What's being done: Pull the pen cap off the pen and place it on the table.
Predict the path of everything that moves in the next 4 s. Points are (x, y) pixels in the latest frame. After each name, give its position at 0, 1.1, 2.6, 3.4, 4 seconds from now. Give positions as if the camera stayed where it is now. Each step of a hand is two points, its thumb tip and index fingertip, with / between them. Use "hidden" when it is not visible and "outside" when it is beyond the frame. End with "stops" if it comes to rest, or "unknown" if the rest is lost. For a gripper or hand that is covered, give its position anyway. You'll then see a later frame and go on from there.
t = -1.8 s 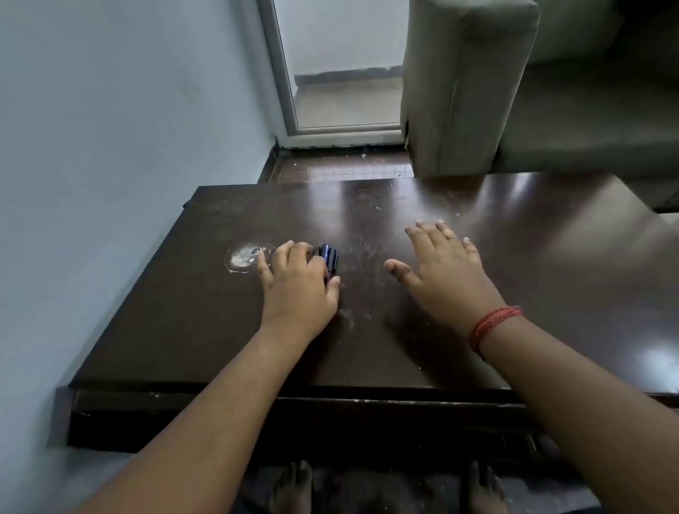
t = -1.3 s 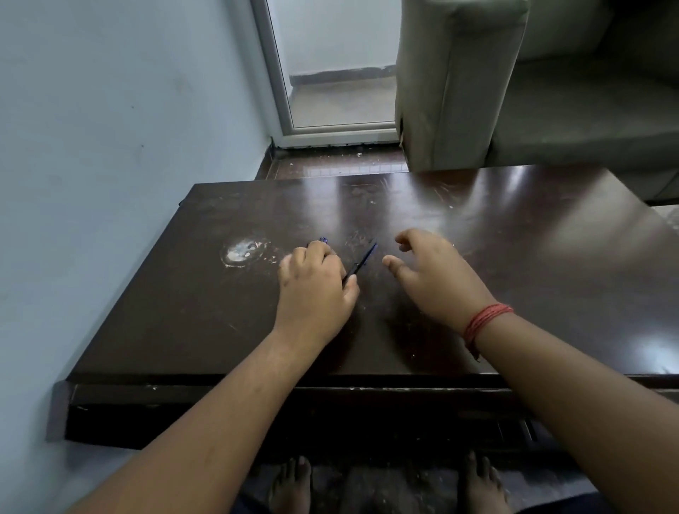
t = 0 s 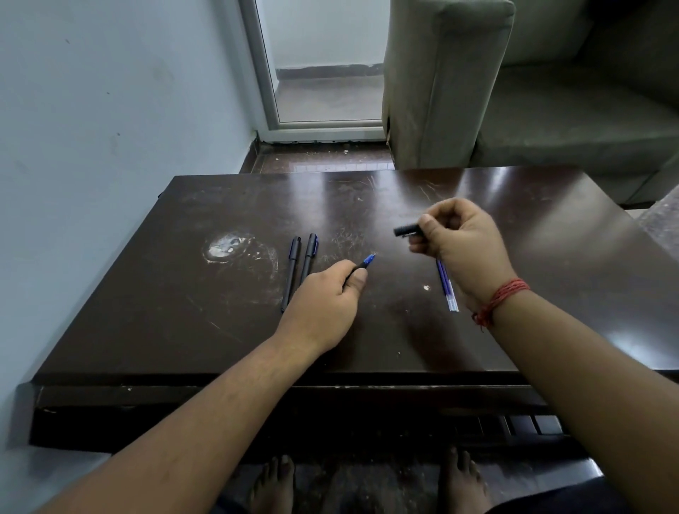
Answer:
black pen barrel: (351, 274) (327, 256) (352, 276) stops
black pen cap: (407, 230) (346, 280) hidden hidden hidden
blue-tipped pen grip section: (366, 262) (334, 240) (364, 267) (381, 261) (396, 247)
left hand: (360, 266)/(360, 287) (330, 255)/(335, 268) (357, 276)/(362, 295) stops
right hand: (421, 223)/(427, 223) (349, 258)/(363, 265) (369, 259)/(370, 256) (374, 272)/(367, 267) (388, 258)/(382, 254)

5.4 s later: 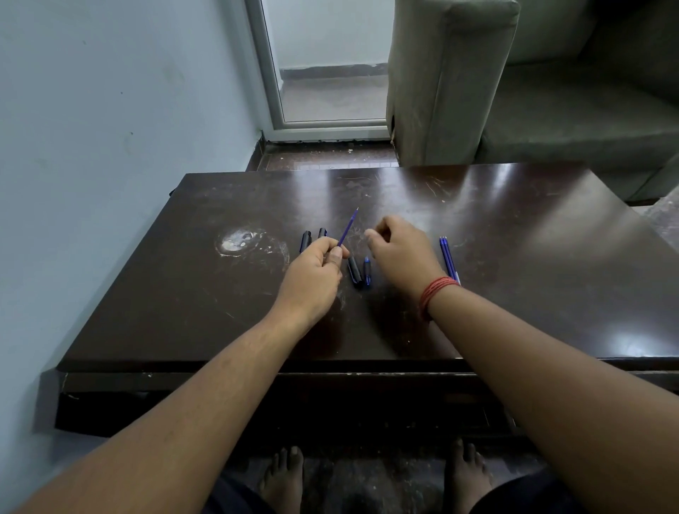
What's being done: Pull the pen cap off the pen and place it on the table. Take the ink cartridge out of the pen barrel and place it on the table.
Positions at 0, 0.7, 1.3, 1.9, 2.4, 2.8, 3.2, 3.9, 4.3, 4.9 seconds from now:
black pen barrel: hidden (356, 259) hidden hidden hidden (332, 256) stops
blue ink cartridge: (346, 231) (384, 232) (342, 259) (265, 288) (272, 275) (277, 263) stops
left hand: (334, 246)/(349, 257) (356, 256)/(370, 267) (265, 216)/(280, 225) (211, 219)/(227, 222) (272, 231)/(283, 238) (332, 256)/(345, 263) stops
right hand: (368, 229)/(372, 241) (387, 223)/(388, 231) (345, 245)/(351, 242) (276, 248)/(274, 244) (384, 217)/(396, 222) (469, 247)/(476, 252) (455, 252)/(464, 257) (462, 252)/(467, 257) (457, 251)/(471, 260) (476, 255)/(476, 261)

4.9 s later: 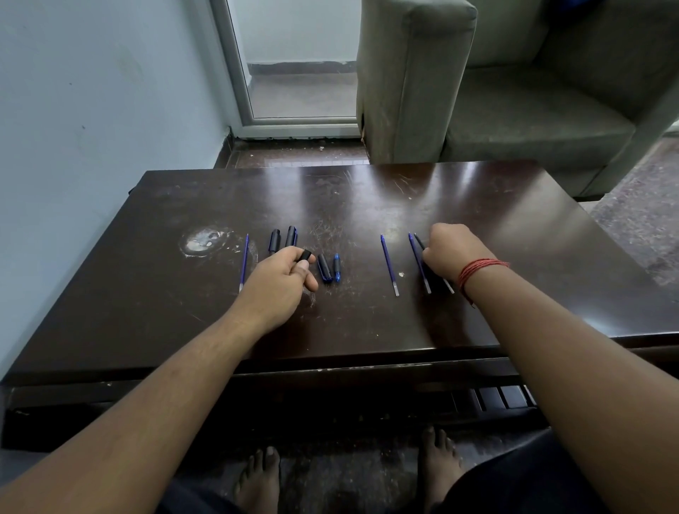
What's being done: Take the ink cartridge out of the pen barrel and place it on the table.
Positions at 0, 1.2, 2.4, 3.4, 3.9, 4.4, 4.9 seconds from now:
black pen barrel: (303, 256) (329, 263) (329, 263) (303, 243) (310, 250) (319, 261) (321, 262)
blue-tipped pen grip section: (337, 267) (337, 267) (337, 267) (341, 274) (361, 227) (368, 222) (347, 240)
dark ink cartridge: (434, 264) (399, 207) (353, 234) (316, 222) (326, 231) (340, 243) hidden
left hand: (302, 258)/(317, 259) (330, 268)/(333, 278) (330, 267)/(334, 277) (304, 248)/(309, 259) (309, 253)/(314, 266) (320, 265)/(323, 275) (323, 267)/(326, 278)
right hand: (440, 249)/(440, 255) (407, 200)/(408, 195) (355, 234)/(354, 230) (341, 269)/(342, 264) (370, 228)/(361, 227) (367, 225)/(356, 223) (345, 251)/(346, 227)

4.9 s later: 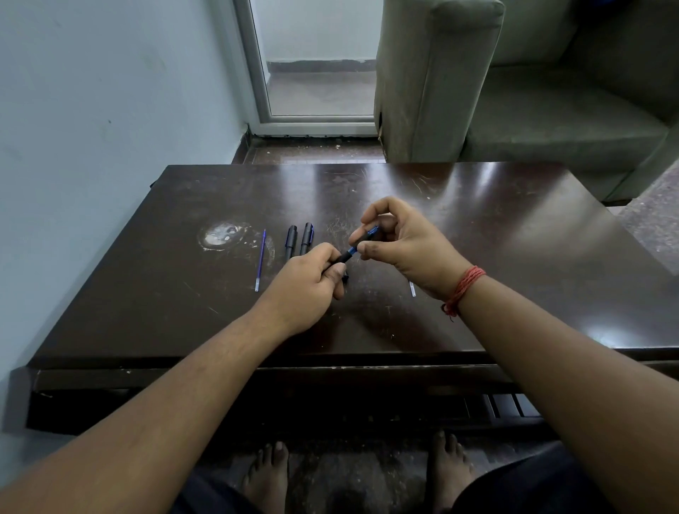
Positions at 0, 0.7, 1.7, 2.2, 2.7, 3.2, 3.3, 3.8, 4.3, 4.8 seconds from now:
black pen barrel: (338, 260) (345, 257) (342, 266) (343, 265) (342, 261) (319, 239) (308, 238) (307, 241) (330, 254) (330, 256)
black pen cap: (346, 277) (346, 277) (346, 277) (346, 277) (346, 277) (346, 277) (346, 277) (359, 243) (378, 221) (379, 222)
blue-tipped pen grip section: (366, 237) (370, 238) (369, 249) (363, 255) (368, 246) (341, 221) (326, 220) (328, 225) (353, 239) (354, 242)
left hand: (340, 265)/(343, 275) (346, 262)/(349, 271) (345, 268)/(345, 278) (347, 269)/(347, 278) (346, 264)/(345, 276) (318, 243)/(319, 253) (306, 241)/(308, 253) (306, 245)/(306, 257) (329, 257)/(328, 267) (330, 259)/(330, 268)
right hand: (363, 249)/(365, 225) (359, 236)/(363, 233) (360, 250)/(365, 252) (359, 241)/(372, 258) (366, 246)/(363, 246) (345, 228)/(353, 221) (340, 251)/(348, 240) (382, 238)/(372, 239) (400, 207)/(381, 212) (399, 206)/(380, 213)

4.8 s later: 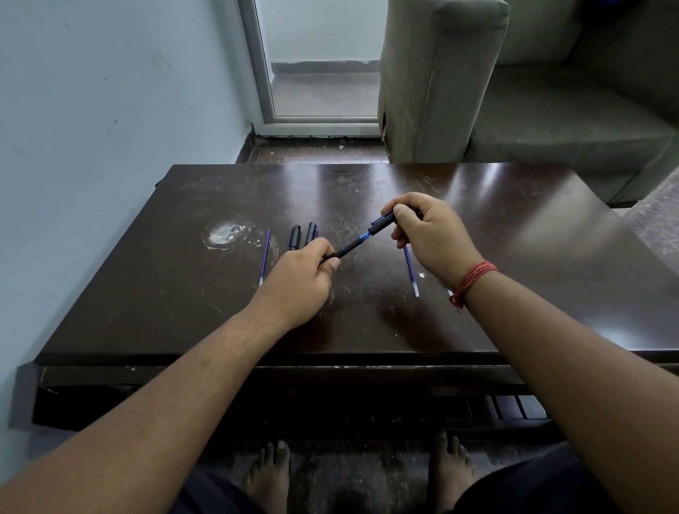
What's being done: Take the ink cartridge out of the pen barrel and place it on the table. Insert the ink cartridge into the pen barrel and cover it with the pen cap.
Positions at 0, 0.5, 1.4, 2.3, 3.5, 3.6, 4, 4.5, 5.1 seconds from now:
black pen barrel: (334, 255) (336, 254) (346, 250) (485, 268) stops
black pen cap: (383, 221) (382, 223) (366, 217) (473, 237) stops
black pen barrel: hidden hidden (308, 252) hidden (362, 258) (361, 255) (350, 248) (334, 252) (329, 254)
black pen cap: (312, 231) (312, 231) (312, 231) (312, 231) (388, 221) (393, 221) (374, 233) (403, 210) (395, 245)
left hand: (334, 258)/(334, 267) (333, 259)/(334, 268) (348, 255)/(357, 267) (326, 260)/(328, 265) (356, 274)/(347, 270) (354, 272)/(355, 261) (353, 248)/(352, 265) (340, 242)/(334, 267) (334, 252)/(331, 266)
right hand: (403, 206)/(384, 213) (403, 210)/(384, 216) (345, 231)/(368, 203) (472, 242)/(490, 241) (374, 223)/(376, 235) (373, 224)/(376, 233) (352, 235)/(358, 249) (403, 210)/(405, 214) (367, 248)/(377, 249)

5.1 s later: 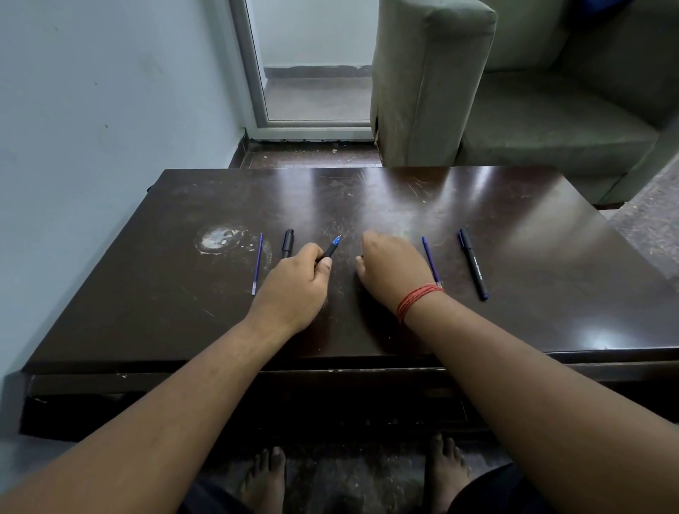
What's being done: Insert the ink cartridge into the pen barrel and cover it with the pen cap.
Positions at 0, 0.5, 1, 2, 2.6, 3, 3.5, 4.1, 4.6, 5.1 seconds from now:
black pen barrel: (321, 258) (332, 265) (345, 261) (342, 257) (341, 259) (337, 257) hidden hidden hidden hidden
black pen cap: (387, 246) (381, 274) stops
blue-tipped pen grip section: (333, 246) (350, 255) (354, 258) (352, 252) (360, 251) (355, 247) (364, 250) (355, 277) stops
blue ink cartridge: hidden hidden hidden hidden hidden (344, 253) (325, 233) (331, 241) (350, 236) (431, 211)
left hand: (327, 256)/(324, 270) (339, 266)/(330, 269) (343, 260)/(340, 266) (338, 253)/(332, 270) (338, 257)/(331, 273) (334, 256)/(339, 264) (311, 243)/(316, 258) (319, 250)/(320, 265) (337, 254)/(337, 261) (329, 250)/(328, 263)
right hand: (360, 251)/(369, 252) (358, 226)/(363, 240) (351, 244)/(357, 267) (348, 242)/(351, 243) (361, 257)/(355, 252) (367, 236)/(361, 244) (369, 251)/(377, 253) (359, 237)/(371, 246) (340, 243)/(341, 252) (445, 193)/(442, 197)

